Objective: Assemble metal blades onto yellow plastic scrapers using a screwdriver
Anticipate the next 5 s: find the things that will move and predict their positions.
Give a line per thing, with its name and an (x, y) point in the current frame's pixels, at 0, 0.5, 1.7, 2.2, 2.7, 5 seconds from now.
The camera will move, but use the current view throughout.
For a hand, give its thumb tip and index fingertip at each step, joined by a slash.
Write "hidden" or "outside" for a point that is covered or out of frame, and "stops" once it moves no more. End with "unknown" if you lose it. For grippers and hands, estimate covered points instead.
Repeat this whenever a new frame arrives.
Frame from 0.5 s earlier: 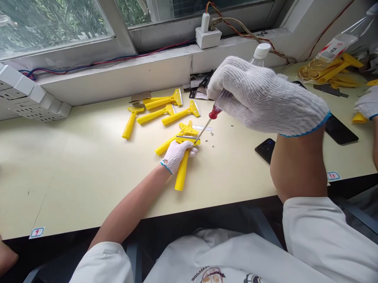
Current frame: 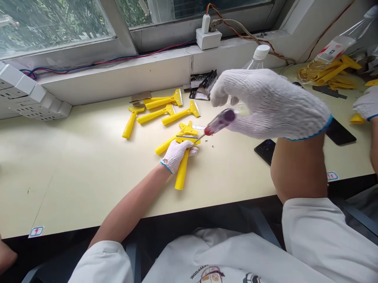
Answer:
red-handled screwdriver: (210, 130) (156, 229) hidden hidden hidden hidden
yellow plastic scraper: (184, 163) (185, 155) (185, 161) (184, 160) (182, 164) (158, 160)
metal scraper blade: (188, 137) (186, 136) (187, 135) (187, 135) (189, 138) (180, 140)
left hand: (194, 144)/(193, 139) (193, 141)/(192, 139) (195, 142)/(195, 138) (195, 143)/(196, 142) (196, 147)/(196, 148) (174, 145)/(177, 141)
right hand: (217, 111)/(215, 105) (177, 192)/(177, 196) (199, 143)/(195, 141) (197, 143)/(196, 143) unknown

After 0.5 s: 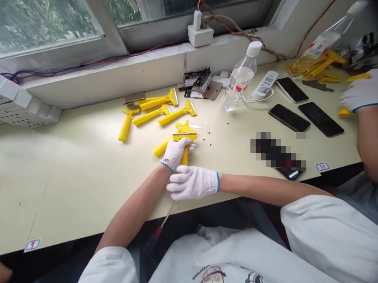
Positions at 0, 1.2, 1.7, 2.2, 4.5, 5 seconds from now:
yellow plastic scraper: (185, 154) (185, 160) (184, 159) (183, 163) (157, 160) (146, 163)
metal scraper blade: (185, 134) (185, 134) (185, 134) (188, 136) (179, 139) (174, 146)
left hand: (192, 139)/(191, 137) (194, 140)/(193, 136) (195, 141)/(195, 140) (195, 146)/(196, 147) (173, 145)/(176, 140) (159, 144)/(163, 144)
right hand: (178, 191)/(179, 195) (198, 141)/(194, 139) (196, 141)/(195, 141) unknown

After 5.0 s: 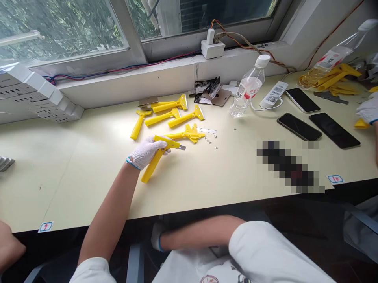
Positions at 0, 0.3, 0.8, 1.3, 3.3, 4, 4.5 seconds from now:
red-handled screwdriver: hidden (154, 264) (227, 173) hidden (237, 131) (266, 111) (243, 125)
yellow plastic scraper: (155, 160) (166, 152) (180, 140) (166, 139) (158, 155) stops
yellow plastic scraper: (185, 119) (185, 119) (185, 119) (185, 119) hidden (189, 136) (186, 161)
metal scraper blade: (181, 147) (190, 139) (204, 127) (190, 132) hidden hidden hidden
metal scraper blade: (202, 112) (202, 112) (202, 112) (202, 112) hidden (203, 109) (199, 137)
left hand: (168, 144)/(171, 144) (177, 137)/(177, 135) (189, 123)/(191, 121) (163, 145)/(162, 150) unknown

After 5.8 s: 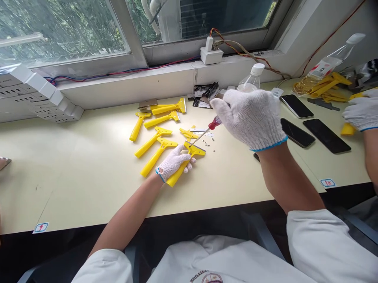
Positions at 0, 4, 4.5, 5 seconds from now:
red-handled screwdriver: (213, 125) hidden (205, 118) (229, 105)
yellow plastic scraper: (182, 166) (183, 166) (182, 162) (186, 159)
metal scraper blade: (196, 146) (198, 146) (197, 142) (197, 136)
left hand: (193, 156)/(192, 149) (194, 156)/(194, 147) (194, 155)/(193, 145) (199, 150)/(192, 150)

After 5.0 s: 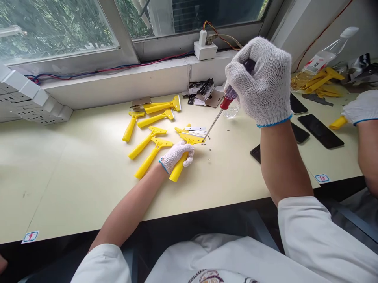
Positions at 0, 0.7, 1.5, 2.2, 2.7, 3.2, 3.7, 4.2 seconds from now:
red-handled screwdriver: (225, 103) (218, 105) (220, 103) (215, 116) (216, 120) (218, 116) stops
right hand: (235, 66)/(234, 75) (224, 72)/(227, 79) (228, 69)/(228, 78) (210, 95)/(225, 98) (220, 110)/(223, 105) (216, 98)/(221, 97) (216, 92)/(226, 98) (226, 100)/(219, 99)

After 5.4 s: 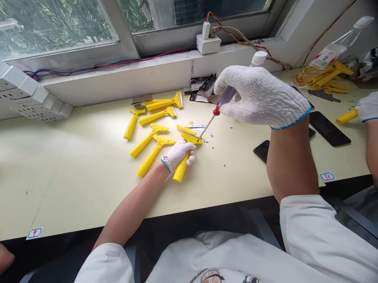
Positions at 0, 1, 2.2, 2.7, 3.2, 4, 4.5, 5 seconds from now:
red-handled screwdriver: (217, 112) (220, 111) (229, 93) (253, 179) (229, 162) (228, 157) (229, 156) (220, 162)
yellow plastic scraper: (184, 160) (184, 161) (183, 158) (177, 156) (178, 153) (192, 141) (193, 141) (184, 144)
metal scraper blade: (193, 135) (192, 135) (195, 134) (202, 140) (201, 141) hidden hidden hidden
left hand: (196, 150)/(191, 151) (196, 150)/(191, 151) (197, 145)/(194, 144) (191, 148)/(188, 146) (191, 148)/(189, 150) (196, 136)/(201, 132) (195, 138)/(203, 132) unknown
right hand: (220, 105)/(215, 100) (223, 100)/(218, 97) (239, 64)/(233, 58) (228, 156)/(235, 160) (214, 143)/(216, 149) (216, 138)/(218, 144) (208, 137)/(213, 144) (204, 143)/(210, 147)

